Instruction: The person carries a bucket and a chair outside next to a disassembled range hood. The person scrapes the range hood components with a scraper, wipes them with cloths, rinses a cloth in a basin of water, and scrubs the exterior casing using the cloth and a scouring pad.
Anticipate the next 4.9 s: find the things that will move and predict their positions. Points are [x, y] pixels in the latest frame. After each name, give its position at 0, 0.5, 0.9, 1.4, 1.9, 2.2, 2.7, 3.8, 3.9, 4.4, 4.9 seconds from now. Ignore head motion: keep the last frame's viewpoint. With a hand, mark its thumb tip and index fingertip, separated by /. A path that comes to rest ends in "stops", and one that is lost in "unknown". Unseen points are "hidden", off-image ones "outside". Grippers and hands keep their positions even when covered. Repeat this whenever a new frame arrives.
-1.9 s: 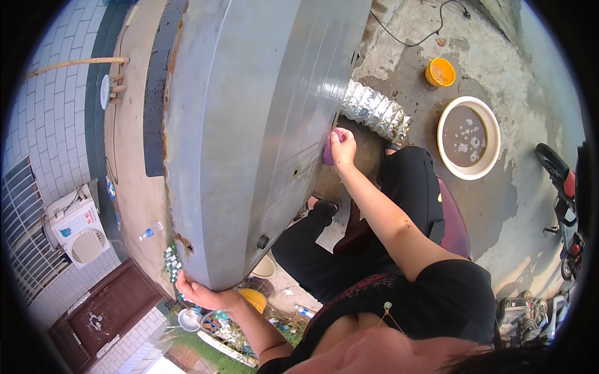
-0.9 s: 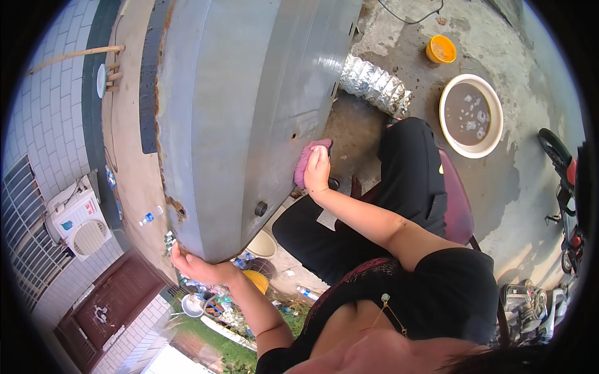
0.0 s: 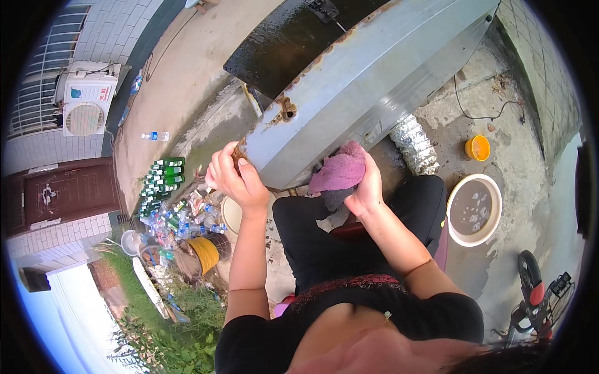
purple cleaning cloth: [338, 174] [310, 183] [401, 126] [443, 72] [435, 58] outside hidden hidden hidden hidden hidden
steel wool scouring pad: hidden hidden [346, 59] [346, 59] [326, 34] [310, 15] outside [372, 145] [384, 138] stops
scraper with orange handle: hidden hidden [262, 96] [320, 70] [317, 82] [315, 89] [315, 89] hidden hidden hidden hidden
left hand: [243, 159]/[236, 143] [237, 155]/[235, 145] [230, 154]/[229, 147] [312, 84]/[317, 77] [347, 66]/[348, 64] [303, 25]/[299, 22] outside [272, 175]/[232, 140] [270, 176]/[232, 141] [266, 184]/[228, 142] [260, 183]/[230, 142]
right hand: [358, 147]/[339, 148] [285, 204]/[284, 196] [425, 108]/[414, 115] [479, 45]/[454, 42] [479, 32]/[459, 37] unknown

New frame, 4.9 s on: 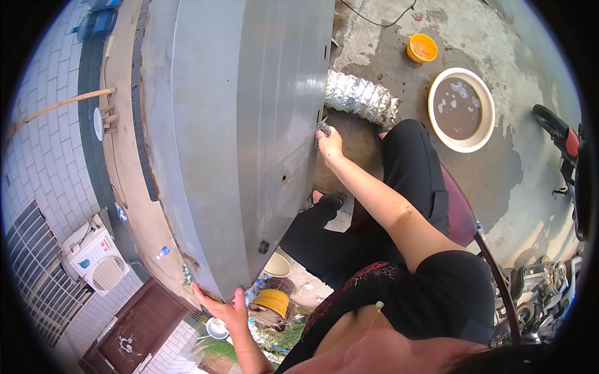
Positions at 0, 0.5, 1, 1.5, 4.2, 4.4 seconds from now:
steel wool scouring pad: [322, 130] [320, 130] [318, 129] [328, 111] hidden [406, 50]
right hand: [318, 132]/[319, 130] [314, 129]/[317, 129] [316, 131]/[319, 126] [325, 111]/[329, 108] unknown

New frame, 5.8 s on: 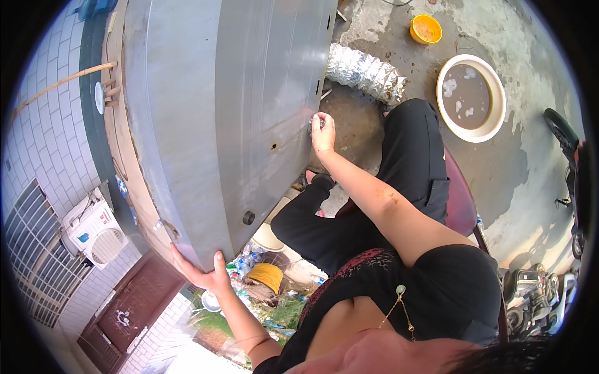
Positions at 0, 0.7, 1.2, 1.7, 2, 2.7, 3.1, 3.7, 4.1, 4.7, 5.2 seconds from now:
steel wool scouring pad: [314, 124] [304, 159] [300, 167] [304, 163] [300, 171] [316, 119] [318, 120] [305, 167] [298, 176] [298, 149] [298, 155]
right hand: [314, 116]/[319, 113] [302, 151]/[305, 151] [299, 156]/[302, 157] [302, 151]/[306, 151] [298, 157]/[303, 157] [318, 112]/[321, 114] [320, 113]/[322, 114] [305, 153]/[309, 154] [299, 163]/[304, 162] [298, 137]/[302, 138] [295, 147]/[300, 145]

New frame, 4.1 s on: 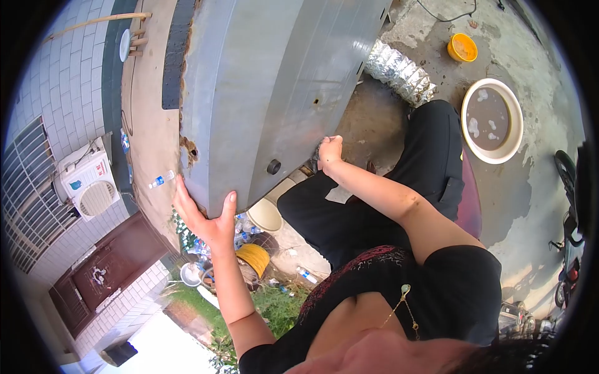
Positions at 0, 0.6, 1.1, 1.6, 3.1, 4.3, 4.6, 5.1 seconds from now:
steel wool scouring pad: [319, 151] [330, 121] [328, 126] [326, 129] [279, 142] [226, 118] [217, 215] [227, 163]
left hand: [233, 190]/[179, 177] [233, 190]/[180, 176] [232, 190]/[180, 177] [233, 190]/[180, 177] [227, 189]/[178, 180] [210, 216]/[173, 204] [207, 201]/[179, 192] [204, 201]/[182, 194]
right hand: [324, 138]/[328, 139] [333, 109]/[335, 111] [327, 118]/[332, 117] [322, 123]/[326, 121] [257, 140]/[253, 148] [196, 106]/[202, 108] [200, 202]/[203, 212] [204, 146]/[210, 161]

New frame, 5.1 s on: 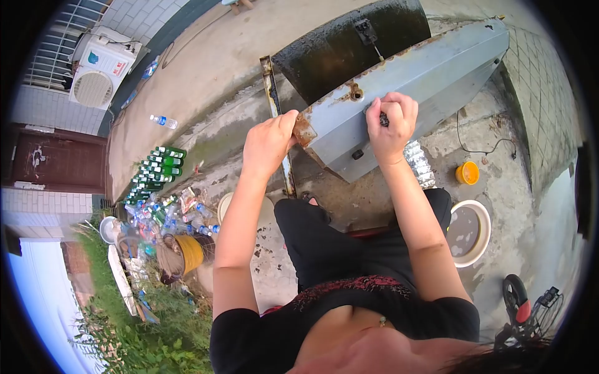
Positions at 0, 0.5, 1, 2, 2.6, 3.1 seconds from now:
steel wool scouring pad: [385, 119] [366, 139] [421, 102] [475, 58] [426, 108] [375, 134]
right hand: [375, 99]/[382, 108] [354, 122]/[364, 130] [407, 89]/[415, 97] [468, 47]/[469, 54] [421, 92]/[425, 99] [365, 119]/[374, 128]

